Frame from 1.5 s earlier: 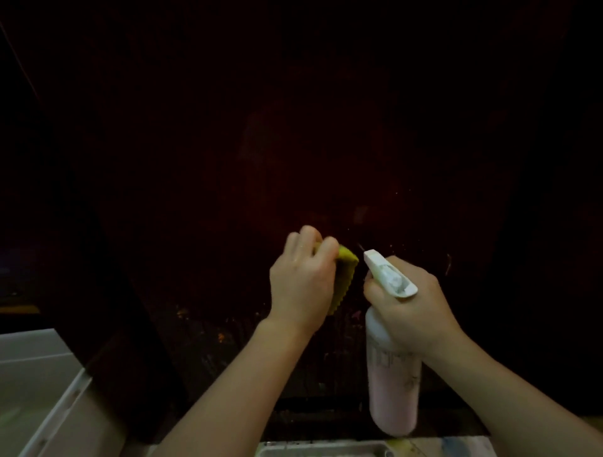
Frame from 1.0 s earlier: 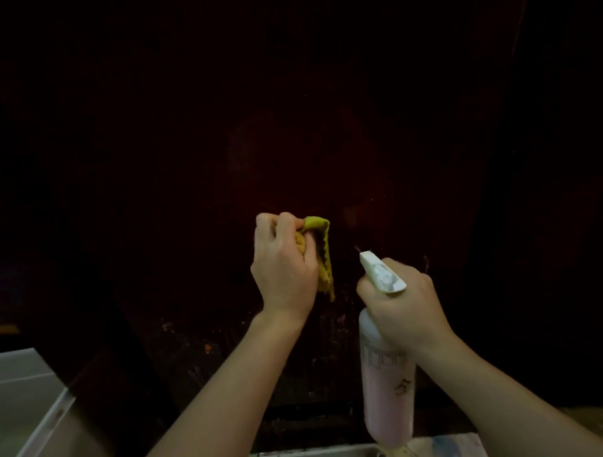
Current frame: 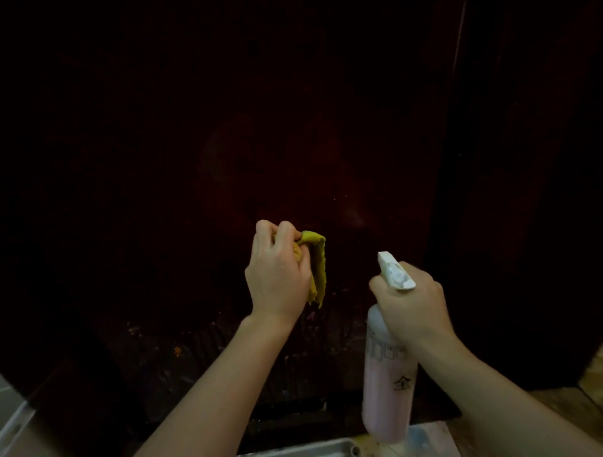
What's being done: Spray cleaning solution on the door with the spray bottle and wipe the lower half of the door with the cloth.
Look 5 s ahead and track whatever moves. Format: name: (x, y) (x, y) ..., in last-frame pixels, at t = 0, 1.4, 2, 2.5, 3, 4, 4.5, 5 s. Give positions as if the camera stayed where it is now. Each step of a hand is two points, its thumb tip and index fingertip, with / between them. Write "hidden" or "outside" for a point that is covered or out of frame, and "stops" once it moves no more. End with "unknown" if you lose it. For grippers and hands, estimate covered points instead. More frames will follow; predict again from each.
yellow cloth: (313, 261) (369, 261) (388, 293) (274, 348) (175, 386) (155, 405) (135, 387) (142, 382)
pink spray bottle with white trigger: (389, 358) (388, 335) (424, 370) (346, 401) (224, 408) (187, 430) stops
left hand: (303, 241)/(296, 238) (359, 249)/(356, 250) (373, 289)/(376, 288) (250, 333)/(274, 319) (157, 376)/(143, 376) (164, 377)/(164, 383) (149, 375)/(138, 375) (149, 370)/(143, 366)
right hand: (377, 278)/(389, 295) (379, 257)/(385, 264) (396, 298)/(400, 298) (306, 353)/(315, 350) (187, 360)/(187, 359) (144, 369)/(157, 374) (142, 367)/(152, 374) (149, 377)/(156, 377)

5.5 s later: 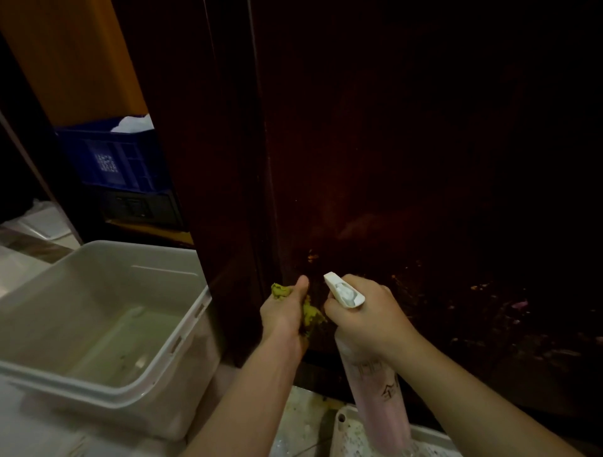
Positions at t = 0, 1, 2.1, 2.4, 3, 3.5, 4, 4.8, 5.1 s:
yellow cloth: (306, 308) (299, 296) (327, 290) (333, 265) (316, 282) (333, 256) (363, 301) (372, 279) (394, 256)
pink spray bottle with white trigger: (369, 374) (366, 372) (398, 383) (399, 387) (389, 392) (412, 383) (440, 391) (445, 395) (472, 418)
left hand: (309, 280)/(308, 287) (294, 286)/(287, 277) (328, 275)/(321, 278) (330, 252)/(323, 260) (321, 276)/(313, 271) (330, 244)/(324, 246) (365, 292)/(358, 294) (373, 268)/(367, 273) (396, 243)/(384, 248)
right hand: (328, 300)/(339, 310) (323, 299)/(337, 308) (363, 314)/(372, 318) (366, 312)/(380, 324) (355, 323)/(362, 327) (384, 320)/(394, 326) (411, 314)/(414, 325) (417, 331)/(425, 335) (435, 340)/(440, 347)

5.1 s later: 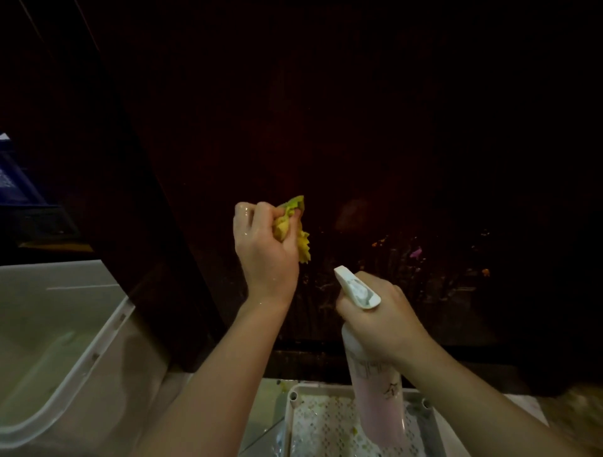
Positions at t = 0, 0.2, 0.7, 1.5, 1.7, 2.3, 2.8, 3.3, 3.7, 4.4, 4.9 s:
yellow cloth: (293, 226) (324, 262) (326, 265) (334, 251) (338, 238) (387, 276) (371, 247) (370, 250) (405, 241) (416, 245) (409, 237)
pink spray bottle with white trigger: (372, 366) (377, 358) (399, 351) (420, 362) (440, 375) (453, 371) (449, 366) (450, 375) (468, 366) (487, 364) (499, 356)
left hand: (292, 213)/(282, 220) (322, 255)/(312, 261) (329, 251)/(319, 251) (337, 236)/(327, 238) (342, 223)/(328, 223) (388, 269)/(380, 269) (375, 233)/(363, 234) (373, 235)/(361, 236) (407, 232)/(394, 234) (422, 229)/(404, 225) (412, 222)/(396, 225)
right hand: (338, 300)/(342, 306) (348, 300)/(353, 299) (376, 281)/(390, 297) (390, 285)/(396, 296) (410, 294)/(421, 308) (423, 295)/(429, 302) (417, 289)/(430, 302) (412, 294)/(425, 305) (436, 288)/(455, 302) (471, 282)/(495, 304) (484, 278)/(505, 298)

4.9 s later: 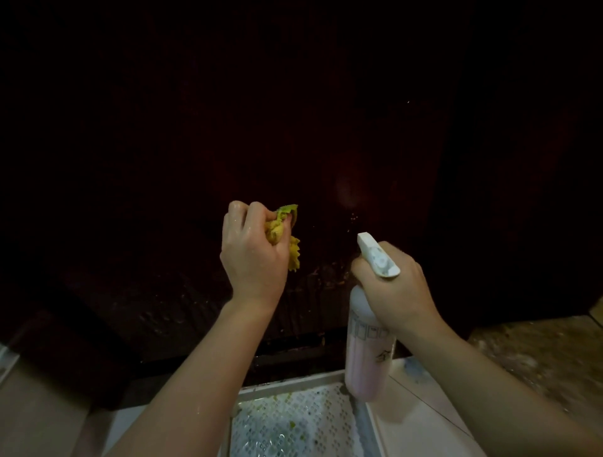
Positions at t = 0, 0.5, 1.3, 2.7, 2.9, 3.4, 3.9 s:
yellow cloth: (285, 233) (290, 227) (342, 210) (353, 212) (372, 234) (350, 261) (190, 322)
pink spray bottle with white trigger: (370, 330) (380, 345) (409, 343) (423, 366) (426, 359) (401, 351) (255, 365)
left hand: (286, 217)/(271, 223) (292, 212)/(277, 215) (343, 196)/(327, 194) (352, 202)/(342, 198) (360, 228)/(357, 229) (352, 248)/(340, 236) (191, 283)/(191, 293)
right hand: (356, 260)/(370, 276) (357, 265)/(372, 279) (377, 264)/(389, 277) (387, 289)/(404, 298) (398, 290)/(406, 294) (366, 308)/(378, 308) (211, 330)/(218, 327)

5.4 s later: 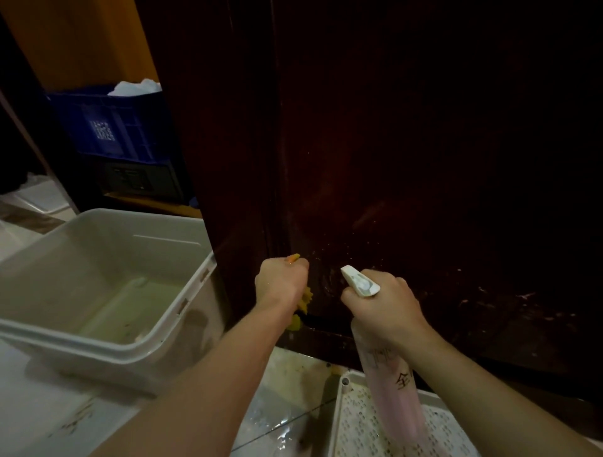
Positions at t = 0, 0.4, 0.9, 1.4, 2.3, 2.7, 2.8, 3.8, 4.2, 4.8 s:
yellow cloth: (302, 299) (286, 270) (307, 222) (334, 274) (335, 254) (340, 238) (338, 226) (365, 273) (346, 262) (321, 285)
pink spray bottle with white trigger: (384, 367) (388, 368) (382, 347) (388, 350) (408, 357) (393, 335) (403, 345) (412, 362) (417, 360) (404, 365)
left hand: (300, 261)/(306, 273) (301, 272)/(274, 258) (321, 236)/(296, 208) (324, 272)/(323, 263) (332, 247)/(325, 242) (333, 219)/(330, 229) (328, 205)/(329, 216) (354, 260)/(353, 261) (337, 237)/(337, 249) (317, 263)/(314, 273)
right hand: (345, 290)/(357, 302) (354, 289)/(365, 302) (363, 288)/(369, 291) (368, 294)/(370, 293) (382, 288)/(392, 298) (376, 276)/(378, 277) (381, 276)/(394, 290) (383, 295)/(391, 301) (387, 295)/(398, 303) (375, 298)/(387, 309)

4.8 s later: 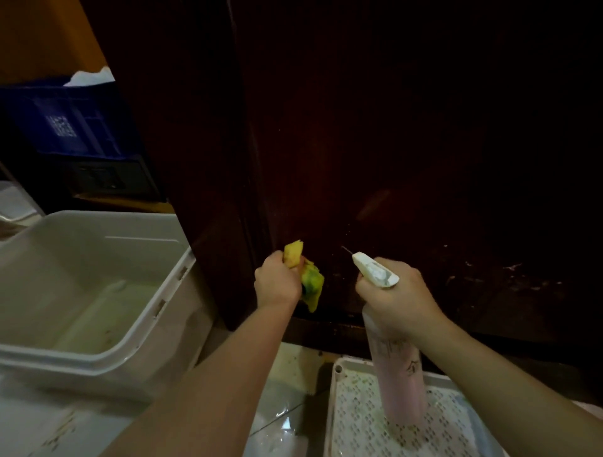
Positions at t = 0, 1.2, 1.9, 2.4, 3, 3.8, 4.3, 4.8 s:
yellow cloth: (305, 273) (293, 261) (302, 236) (320, 287) (304, 250) (358, 248) (305, 263) (315, 265)
pink spray bottle with white trigger: (394, 350) (403, 341) (395, 343) (394, 363) (393, 341) (412, 336) (403, 355) (412, 364)
left hand: (300, 251)/(298, 262) (290, 244)/(284, 257) (290, 232)/(289, 232) (298, 281)/(308, 283) (303, 244)/(290, 238) (331, 253)/(342, 245) (303, 260)/(289, 251) (296, 262)/(300, 256)
right hand: (360, 282)/(373, 293) (369, 269)/(383, 280) (361, 280)/(367, 281) (355, 297)/(360, 298) (364, 266)/(382, 278) (386, 264)/(395, 269) (363, 283)/(373, 300) (380, 297)/(392, 305)

